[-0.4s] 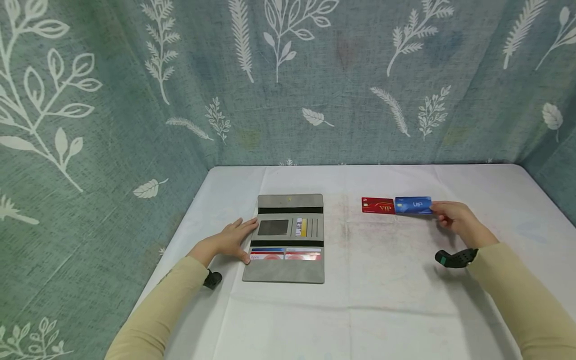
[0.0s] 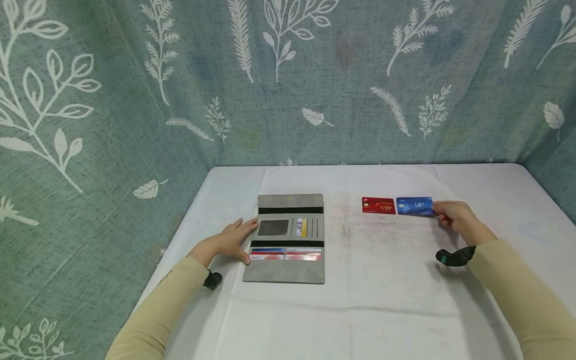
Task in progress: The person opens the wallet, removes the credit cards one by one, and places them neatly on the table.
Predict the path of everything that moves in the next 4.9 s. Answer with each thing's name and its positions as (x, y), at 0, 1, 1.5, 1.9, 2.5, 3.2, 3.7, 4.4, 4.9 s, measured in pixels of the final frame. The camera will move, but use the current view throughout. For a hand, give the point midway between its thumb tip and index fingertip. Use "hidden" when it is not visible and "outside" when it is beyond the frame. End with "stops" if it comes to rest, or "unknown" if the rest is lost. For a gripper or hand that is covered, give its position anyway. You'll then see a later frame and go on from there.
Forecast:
right hand: (419, 206) (418, 209) (416, 210) (418, 207) (403, 205) (350, 208) (308, 221) (295, 227) (295, 228)

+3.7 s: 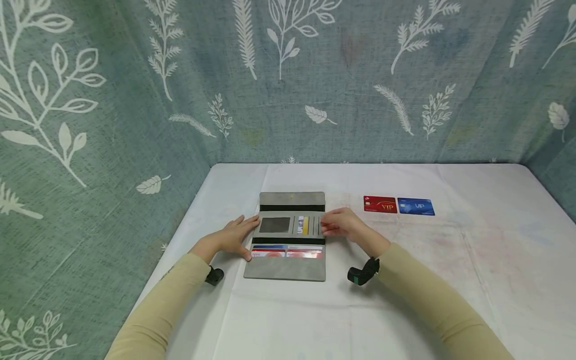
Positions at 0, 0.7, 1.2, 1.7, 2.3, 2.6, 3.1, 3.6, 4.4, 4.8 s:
yellow card: (306, 225) (306, 225) (306, 225) (306, 225) (305, 224) (306, 224) (306, 224) (308, 226) (316, 224) (321, 225)
right hand: (310, 219) (297, 225) (297, 225) (297, 224) (296, 225) (296, 225) (295, 223) (301, 221) (317, 220) (324, 220)

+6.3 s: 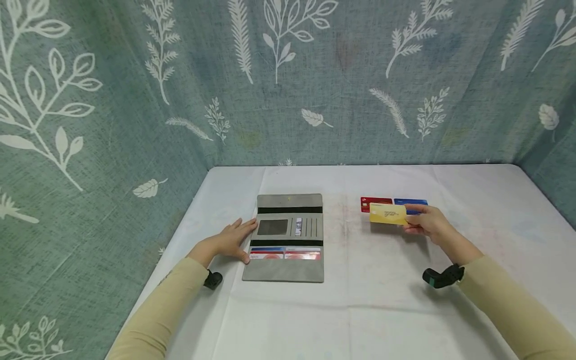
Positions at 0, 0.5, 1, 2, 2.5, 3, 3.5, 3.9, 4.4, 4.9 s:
yellow card: (388, 214) (413, 214) (434, 214) (451, 204) (449, 204) stops
right hand: (394, 210) (423, 210) (446, 210) (464, 207) (460, 208) (457, 210) (455, 205) (426, 200) (386, 200) (338, 208)

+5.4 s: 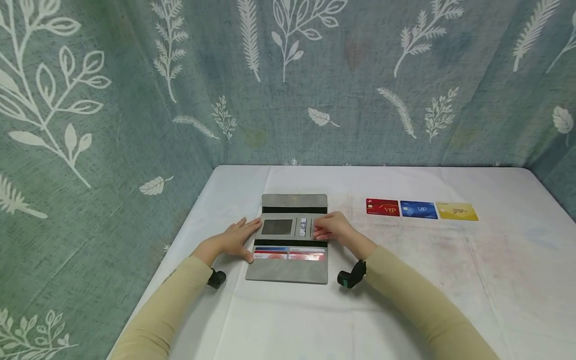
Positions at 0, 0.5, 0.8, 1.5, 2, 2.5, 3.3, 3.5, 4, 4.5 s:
pale lavender card: (303, 227) (303, 227) (303, 226) (303, 225) (305, 225) (310, 225) (314, 225) (317, 224) (338, 223) (370, 220)
right hand: (303, 224) (293, 225) (293, 225) (292, 224) (296, 221) (307, 222) (316, 221) (320, 220) (341, 217) (375, 215)

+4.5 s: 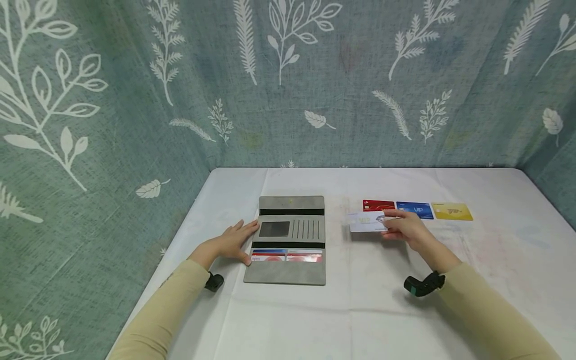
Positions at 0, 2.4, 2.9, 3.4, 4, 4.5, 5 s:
pale lavender card: (367, 221) hidden hidden (490, 211) stops

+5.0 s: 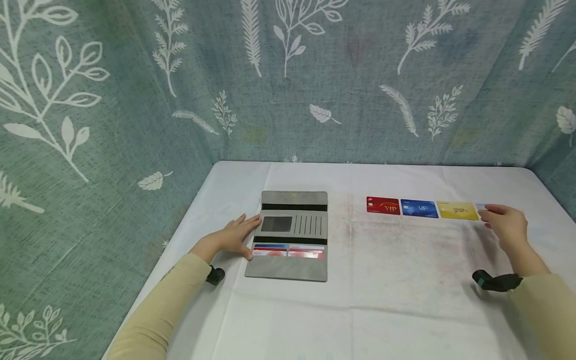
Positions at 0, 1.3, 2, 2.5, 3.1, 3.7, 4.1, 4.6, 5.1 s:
right hand: (467, 207) (352, 236) (313, 257) stops

